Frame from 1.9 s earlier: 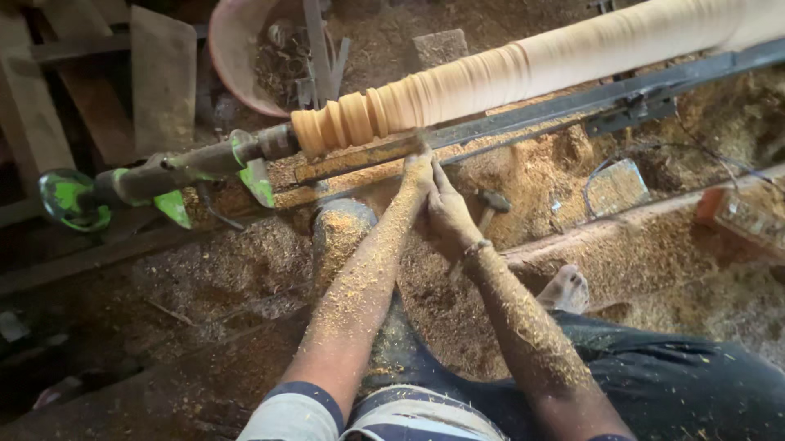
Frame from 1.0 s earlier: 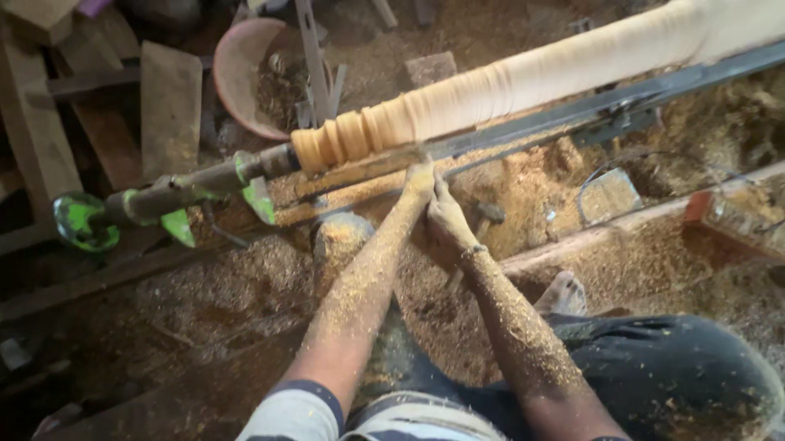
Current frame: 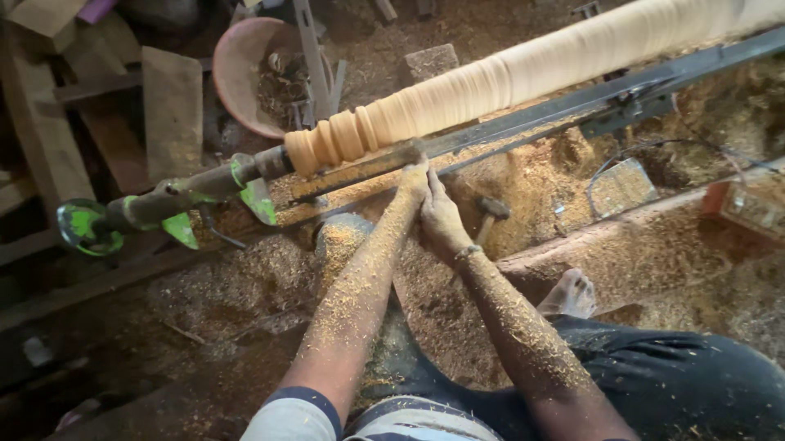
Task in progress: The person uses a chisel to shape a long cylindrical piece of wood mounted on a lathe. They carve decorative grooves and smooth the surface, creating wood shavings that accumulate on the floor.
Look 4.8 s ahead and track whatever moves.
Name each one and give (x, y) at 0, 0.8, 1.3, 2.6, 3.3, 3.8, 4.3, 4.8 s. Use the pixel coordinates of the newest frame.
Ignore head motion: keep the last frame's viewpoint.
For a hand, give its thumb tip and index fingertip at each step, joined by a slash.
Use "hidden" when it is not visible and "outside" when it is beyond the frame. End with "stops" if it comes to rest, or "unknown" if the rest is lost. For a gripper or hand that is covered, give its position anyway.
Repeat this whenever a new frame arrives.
metal woodturning chisel: (421, 152) (423, 147) (429, 150) (426, 142) (423, 148) (414, 151) (450, 151) (434, 149)
left hand: (422, 156)/(433, 171) (429, 150)/(436, 169) (433, 149)/(442, 162) (438, 141)/(439, 155) (429, 143)/(437, 153) (430, 136)/(440, 145) (427, 145)/(434, 153) (441, 143)/(445, 157)
right hand: (424, 184)/(429, 162) (418, 181)/(424, 161) (438, 181)/(435, 156) (429, 177)/(431, 156) (431, 180)/(435, 159) (406, 178)/(425, 161) (449, 180)/(453, 166) (452, 178)/(443, 159)

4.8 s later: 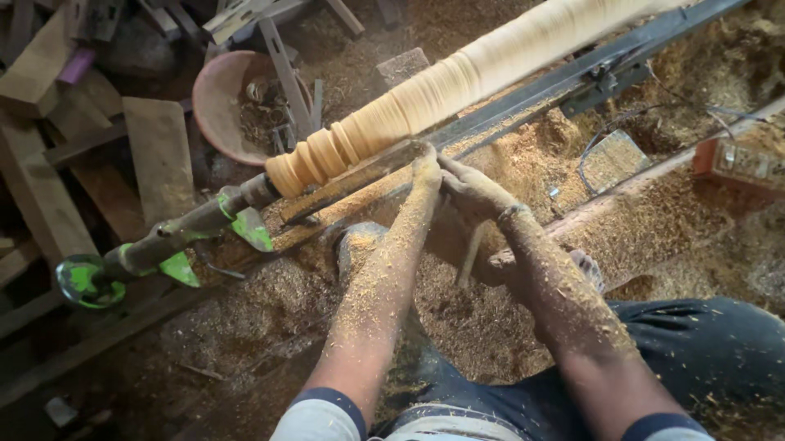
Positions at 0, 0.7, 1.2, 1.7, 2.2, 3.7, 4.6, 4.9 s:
left hand: (426, 140)/(434, 152) (426, 150)/(432, 160) (427, 153)/(431, 161) (427, 148)/(438, 162) (420, 152)/(430, 162) (440, 150)/(448, 165) (413, 147)/(428, 148) (414, 150)/(425, 155)
right hand: (439, 174)/(428, 156) (437, 177)/(431, 154) (421, 189)/(430, 167) (432, 177)/(431, 157) (434, 182)/(424, 181) (416, 175)/(417, 159) (438, 178)/(429, 157) (421, 168)/(419, 146)

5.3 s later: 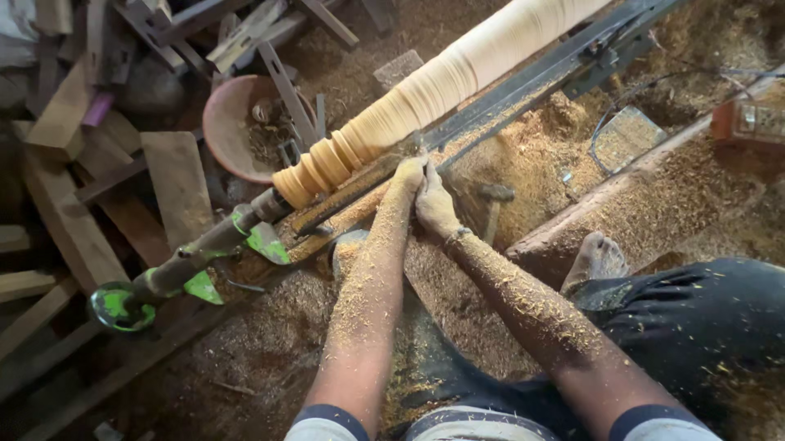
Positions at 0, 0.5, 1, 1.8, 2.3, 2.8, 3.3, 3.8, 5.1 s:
metal woodturning chisel: (421, 148) (425, 144) (417, 153) (431, 143) (432, 153) (430, 146) (424, 143) (430, 139) (442, 150)
left hand: (430, 151)/(438, 163) (431, 141)/(438, 148) (420, 154)/(435, 157) (435, 149)/(442, 163) (440, 143)/(446, 153) (438, 143)/(452, 159) (433, 144)/(444, 150) (438, 146)/(446, 153) (452, 146)/(453, 158)
right hand: (421, 174)/(431, 154) (434, 171)/(430, 149) (436, 175)/(428, 154) (427, 173)/(439, 152) (441, 171)/(442, 151) (442, 169)/(442, 147) (434, 161)/(423, 141) (440, 166)/(440, 146) (447, 171)/(448, 149)

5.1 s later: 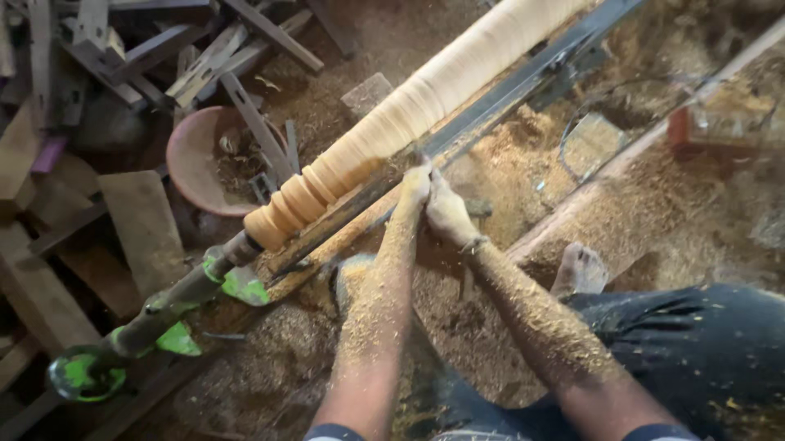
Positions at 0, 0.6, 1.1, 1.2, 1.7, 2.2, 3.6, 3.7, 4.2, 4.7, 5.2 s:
metal woodturning chisel: (422, 158) (428, 149) (427, 142) (426, 136) (430, 136) (436, 132) (444, 128) (445, 127) (445, 129) (442, 130) (436, 135)
left hand: (431, 151)/(434, 163) (434, 149)/(443, 161) (435, 145)/(441, 156) (436, 144)/(442, 154) (439, 144)/(445, 162) (446, 145)/(443, 154) (446, 129)/(455, 144) (449, 131)/(455, 148) (446, 128)/(452, 141) (449, 133)/(451, 143) (436, 133)/(450, 144)
right hand: (430, 181)/(429, 158) (436, 172)/(437, 153) (436, 168)/(435, 145) (439, 168)/(437, 148) (439, 161)/(439, 135) (450, 167)/(450, 146) (455, 154)/(454, 132) (455, 158)/(457, 134) (457, 151)/(457, 130) (454, 155)/(454, 128) (447, 156)/(443, 131)

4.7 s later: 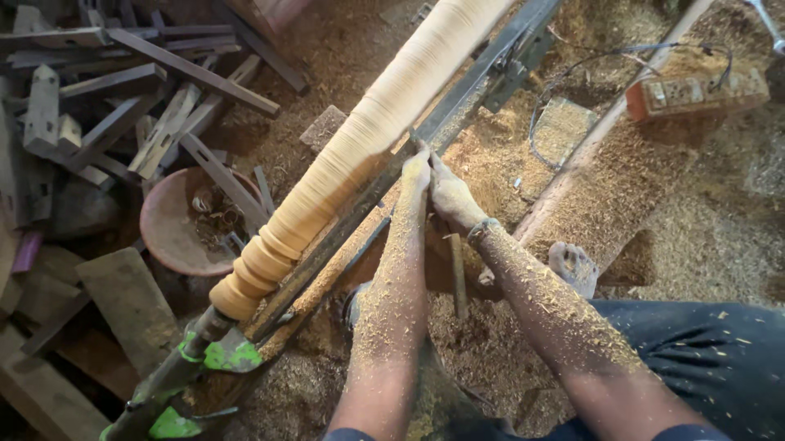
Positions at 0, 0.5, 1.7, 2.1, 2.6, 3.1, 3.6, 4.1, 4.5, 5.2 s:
metal woodturning chisel: (417, 141) (410, 148) (421, 135) (423, 131) (426, 128) (416, 139) (417, 147) (412, 158) (405, 163) (396, 175)
left hand: (426, 140)/(430, 149) (412, 144)/(429, 151) (428, 137)/(436, 143) (432, 135)/(438, 145) (434, 133)/(442, 141) (424, 140)/(435, 147) (418, 144)/(431, 150) (414, 153)/(429, 157) (407, 160)/(422, 162) (397, 171)/(417, 169)
right hand: (429, 168)/(425, 140) (422, 170)/(414, 145) (430, 160)/(427, 139) (431, 160)/(428, 138) (439, 165)/(434, 143) (430, 173)/(420, 146) (433, 172)/(421, 150) (425, 177)/(413, 158) (425, 185)/(414, 165) (413, 196)/(400, 177)

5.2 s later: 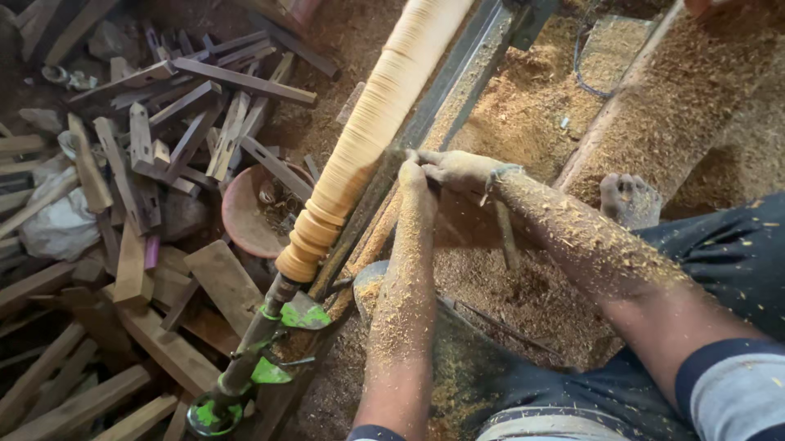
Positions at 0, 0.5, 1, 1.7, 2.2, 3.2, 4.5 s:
metal woodturning chisel: (406, 154) (405, 156) (401, 163) (395, 162) (379, 173) (383, 159) (368, 182)
left hand: (408, 150)/(429, 145) (406, 153)/(427, 149) (403, 158)/(422, 153) (399, 159)/(417, 156) (389, 170)/(402, 170) (400, 151)/(408, 156) (383, 166)/(397, 167)
right hand: (421, 171)/(408, 155) (418, 173)/(407, 155) (421, 181)/(408, 166) (411, 179)/(399, 164) (399, 193)/(391, 173) (387, 181)/(378, 173) (380, 208)/(371, 196)

